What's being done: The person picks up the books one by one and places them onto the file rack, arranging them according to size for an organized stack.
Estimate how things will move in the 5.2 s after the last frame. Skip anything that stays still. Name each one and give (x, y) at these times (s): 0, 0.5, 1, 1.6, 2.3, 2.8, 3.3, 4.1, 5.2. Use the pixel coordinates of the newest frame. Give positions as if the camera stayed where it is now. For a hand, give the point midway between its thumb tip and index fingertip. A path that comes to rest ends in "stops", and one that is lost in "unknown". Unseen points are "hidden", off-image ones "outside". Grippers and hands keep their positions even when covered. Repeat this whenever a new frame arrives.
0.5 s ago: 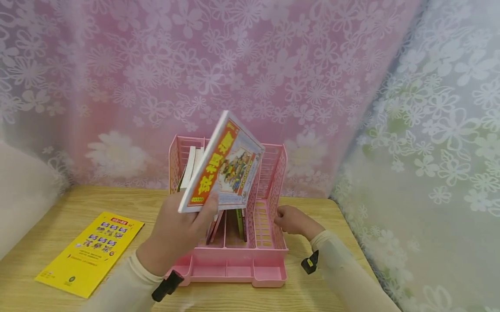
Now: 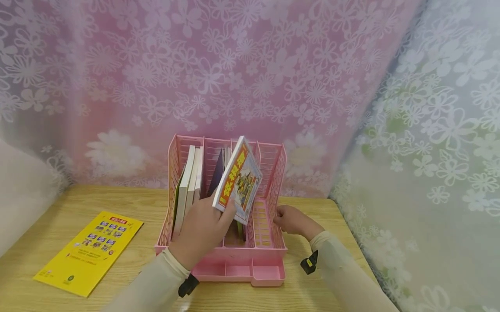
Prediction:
white book with red title band: (239, 181) (229, 181) (234, 187) (237, 193) (238, 202) (238, 200) stops
left hand: (239, 199) (230, 201) (235, 204) (240, 202) (244, 221) (239, 220) (241, 212) (245, 217) (169, 234)

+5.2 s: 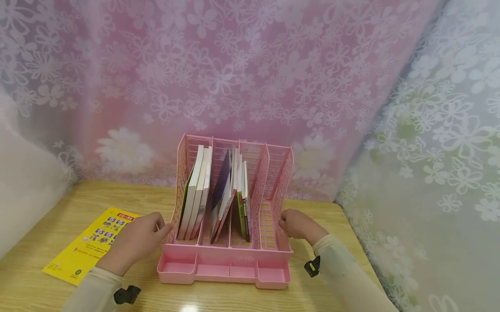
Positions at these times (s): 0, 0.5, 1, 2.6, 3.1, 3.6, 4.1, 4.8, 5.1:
yellow book with blue title patch: (98, 244) (98, 244) (98, 244) (98, 242) (99, 240) (100, 238) (131, 211) (136, 205) (143, 207)
left hand: (176, 232) (175, 234) (175, 234) (136, 236) unknown

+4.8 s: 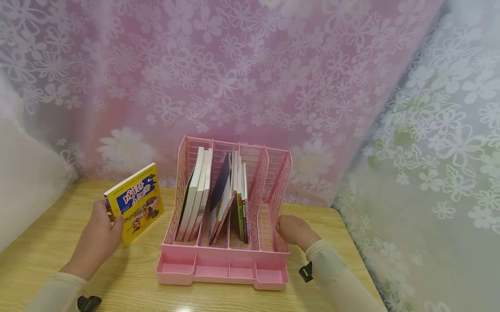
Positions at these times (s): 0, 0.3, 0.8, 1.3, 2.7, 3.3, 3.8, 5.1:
yellow book with blue title patch: (137, 205) (143, 206) (136, 209) (136, 211) (160, 130) (230, 155) (241, 175) (246, 214)
left hand: (124, 209) (130, 208) (136, 193) (137, 191) (142, 121) (213, 146) (237, 161) (249, 228)

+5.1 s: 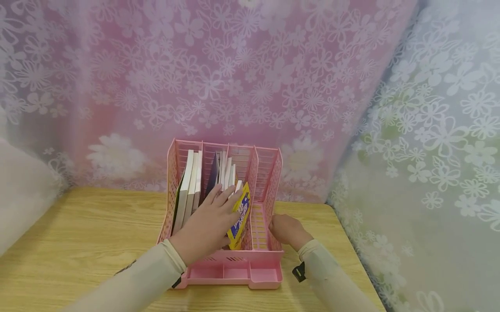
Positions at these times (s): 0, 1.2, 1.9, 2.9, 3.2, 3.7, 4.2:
yellow book with blue title patch: (239, 215) (239, 211) (236, 189) (239, 204) stops
left hand: (241, 229) (244, 230) (239, 203) (239, 212) (177, 210) (170, 230) unknown

